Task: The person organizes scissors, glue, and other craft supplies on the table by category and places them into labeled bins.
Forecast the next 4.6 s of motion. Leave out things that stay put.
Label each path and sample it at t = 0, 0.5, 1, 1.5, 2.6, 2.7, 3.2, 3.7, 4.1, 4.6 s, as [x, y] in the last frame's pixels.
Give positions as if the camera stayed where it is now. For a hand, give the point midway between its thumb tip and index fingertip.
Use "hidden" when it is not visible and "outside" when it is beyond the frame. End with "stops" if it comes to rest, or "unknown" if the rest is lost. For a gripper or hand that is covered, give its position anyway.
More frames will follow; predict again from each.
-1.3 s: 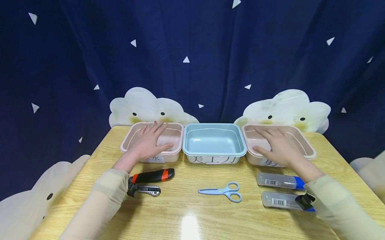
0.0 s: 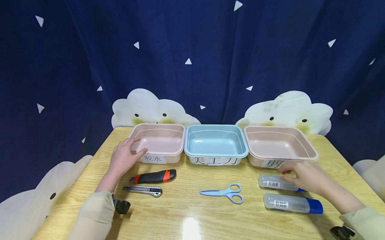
clear glue bottle with blue cap: [283, 183] [282, 181] [281, 178] [278, 177] [243, 165] [239, 162] [215, 151] [199, 145] [188, 144] [175, 141]
left hand: [145, 144] [137, 144] [134, 146] stops
right hand: [280, 176] [285, 182] [287, 180] [284, 177] [252, 164] [248, 162] [224, 152] [207, 146] [196, 143] [184, 140]

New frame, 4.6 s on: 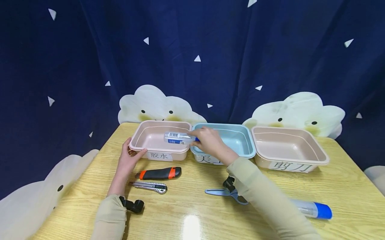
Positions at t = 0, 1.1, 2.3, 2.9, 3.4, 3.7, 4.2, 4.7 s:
clear glue bottle with blue cap: [182, 139] [165, 134] [165, 143] stops
right hand: [190, 139] [171, 133] [170, 142] [172, 139] [174, 138] [177, 137] [189, 141] [211, 149]

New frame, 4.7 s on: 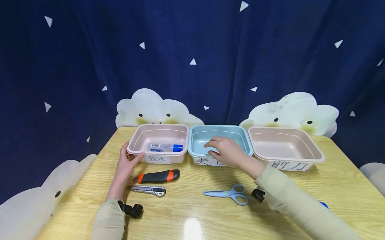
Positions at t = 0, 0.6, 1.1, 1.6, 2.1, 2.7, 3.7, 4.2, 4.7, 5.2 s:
clear glue bottle with blue cap: [323, 205] [323, 205] [323, 205] [323, 205] [323, 205] [296, 204] [276, 190] [255, 175] [232, 161] [211, 153]
right hand: [208, 150] [237, 162] [256, 174] [273, 188] [296, 206] [297, 208] [281, 193] [264, 178] [240, 162] [219, 153]

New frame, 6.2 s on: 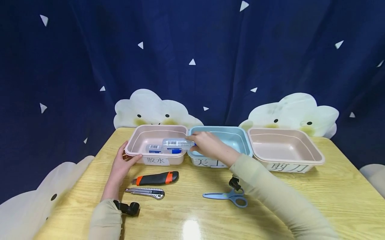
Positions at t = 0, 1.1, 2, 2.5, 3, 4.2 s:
clear glue bottle with blue cap: [180, 143] [165, 139] [165, 141] [164, 142] [164, 145] [168, 141]
right hand: [189, 144] [170, 139] [171, 141] [171, 142] [169, 141] [165, 156]

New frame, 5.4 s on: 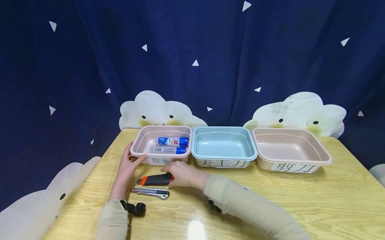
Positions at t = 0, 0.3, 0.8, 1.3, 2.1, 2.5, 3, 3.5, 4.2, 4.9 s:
black and orange utility knife: [160, 179] [160, 179] [160, 180] [166, 179] [176, 176] [182, 170] [195, 157] [205, 148] [216, 139] [219, 143]
right hand: [166, 179] [164, 180] [164, 181] [171, 180] [183, 176] [189, 170] [202, 158] [212, 149] [222, 140] [224, 144]

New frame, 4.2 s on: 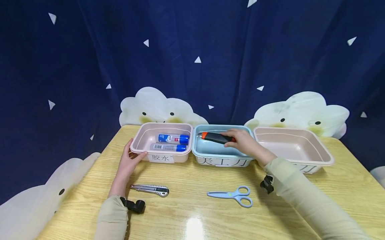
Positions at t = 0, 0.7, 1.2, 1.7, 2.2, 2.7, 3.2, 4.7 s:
black and orange utility knife: [217, 138] [219, 141] [221, 144] stops
right hand: [223, 139] [225, 142] [225, 145] [225, 143] [207, 142] [185, 163] [171, 180] [166, 190]

